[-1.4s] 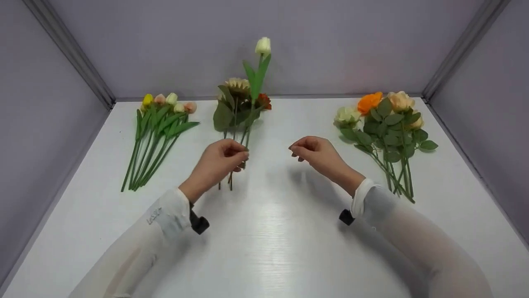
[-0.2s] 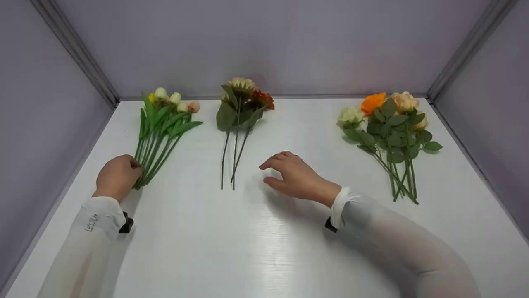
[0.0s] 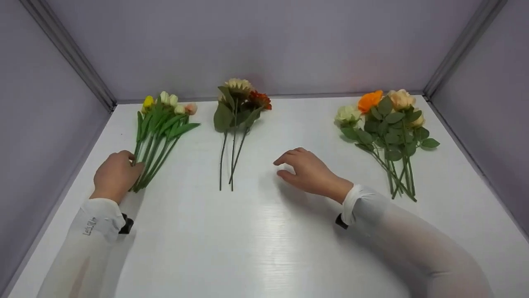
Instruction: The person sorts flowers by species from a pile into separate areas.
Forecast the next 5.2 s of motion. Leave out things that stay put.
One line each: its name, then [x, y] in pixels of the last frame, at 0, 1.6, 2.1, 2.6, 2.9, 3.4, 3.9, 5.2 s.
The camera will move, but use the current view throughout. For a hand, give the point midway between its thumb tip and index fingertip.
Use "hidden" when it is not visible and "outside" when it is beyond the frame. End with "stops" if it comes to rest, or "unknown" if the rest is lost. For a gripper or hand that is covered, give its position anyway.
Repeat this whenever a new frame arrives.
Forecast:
peach rosebud: [404, 136] [407, 139] [416, 120] [357, 112] [316, 124] [300, 129] [302, 133] [303, 135]
left hand: [144, 160] [333, 200] [327, 187] [324, 169] [311, 166] [299, 169] [299, 162] [314, 168]
right hand: [278, 167] [406, 149] [408, 129] [351, 126] [314, 139] [301, 143] [347, 147] [395, 151]

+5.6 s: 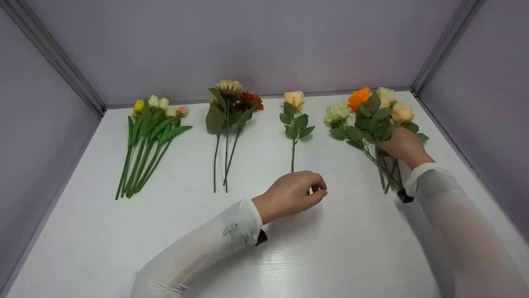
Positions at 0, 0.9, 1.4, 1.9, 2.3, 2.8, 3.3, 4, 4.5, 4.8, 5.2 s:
orange rose: [376, 130] [396, 101] [335, 101] [289, 111] [286, 116] [286, 131] stops
full peach rose with side bud: hidden [378, 133] [378, 133] [378, 133] [378, 133] [378, 133] [378, 133] [378, 133] [378, 133] [381, 137] [391, 124]
left hand: [324, 191] [327, 181] [314, 158] [291, 164] [287, 161] [285, 163] [287, 160] [313, 154] [347, 196] [345, 200] [341, 192]
right hand: [381, 146] [393, 119] [331, 124] [290, 134] [301, 132] [344, 134] [364, 134] [407, 118] [377, 151] [377, 153] [384, 139]

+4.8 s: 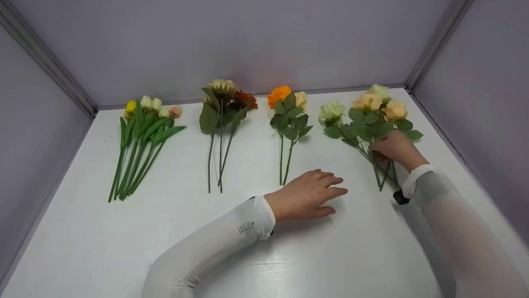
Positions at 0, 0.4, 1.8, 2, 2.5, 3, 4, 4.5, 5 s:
full peach rose with side bud: [371, 138] [382, 125] [314, 100] [312, 101] [291, 118] [284, 128] stops
left hand: [340, 199] [335, 191] [309, 153] [308, 154] [288, 159] [285, 163] [286, 151] [332, 167] [357, 197]
right hand: [371, 151] [378, 137] [310, 122] [308, 123] [326, 123] [342, 130] [378, 120] [391, 125] [393, 154]

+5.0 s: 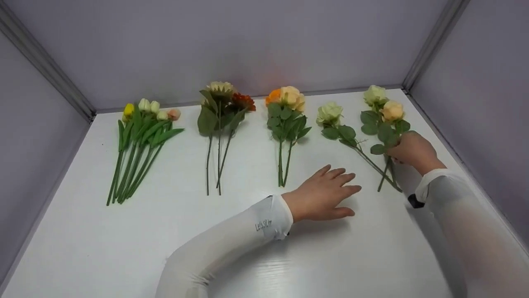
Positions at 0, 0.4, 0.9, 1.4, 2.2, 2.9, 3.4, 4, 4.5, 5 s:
pale green rose: [357, 148] [357, 148] [357, 148] [357, 148] [357, 148] [356, 146] [353, 102] [299, 93] [279, 106] [295, 123]
pale green rose: [381, 132] [380, 134] [381, 122] [376, 135] [371, 137] [350, 129] stops
peach rose: [389, 146] [390, 144] [384, 133] [383, 143] [370, 147] stops
left hand: [355, 198] [351, 199] [344, 185] [339, 187] [339, 189] [336, 186] [333, 165] [295, 154] [285, 157] [291, 161]
right hand: [391, 155] [392, 158] [387, 147] [387, 155] [381, 158] [358, 155] [350, 121] [296, 118] [281, 125] [339, 115]

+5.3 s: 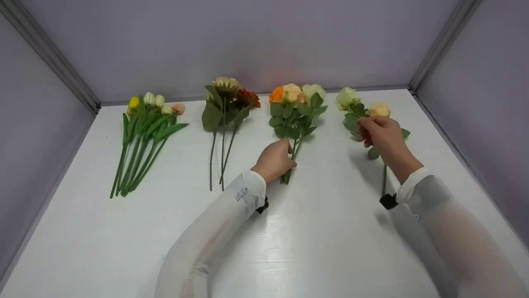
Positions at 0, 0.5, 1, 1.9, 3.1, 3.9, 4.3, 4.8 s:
pale green rose: [360, 128] [360, 128] [360, 128] [360, 128] [368, 132] [366, 128] [360, 121] [325, 114]
left hand: [294, 158] [292, 161] [324, 159] [339, 191] [345, 188] [355, 188] [341, 170] [320, 144]
right hand: [357, 121] [363, 119] [378, 115] [367, 134] [362, 127] [359, 118] [354, 113] [323, 111]

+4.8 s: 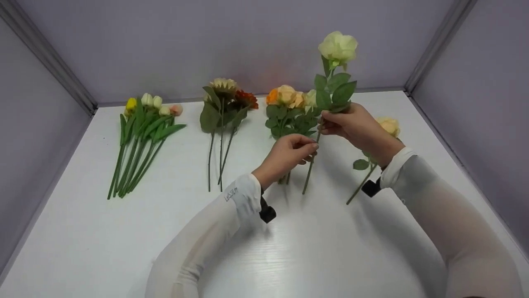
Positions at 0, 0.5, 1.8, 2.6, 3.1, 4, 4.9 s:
pale green rose: [324, 114] [304, 117] [294, 125] [294, 126] [294, 126] [294, 126] hidden
peach rose: [373, 164] [373, 164] [373, 164] [381, 160] [371, 144] [339, 97] [287, 115]
left hand: [318, 145] [298, 144] [291, 138] [340, 172] [341, 181] [319, 152] [292, 170]
right hand: [321, 112] [314, 116] [378, 139] [385, 160] unknown

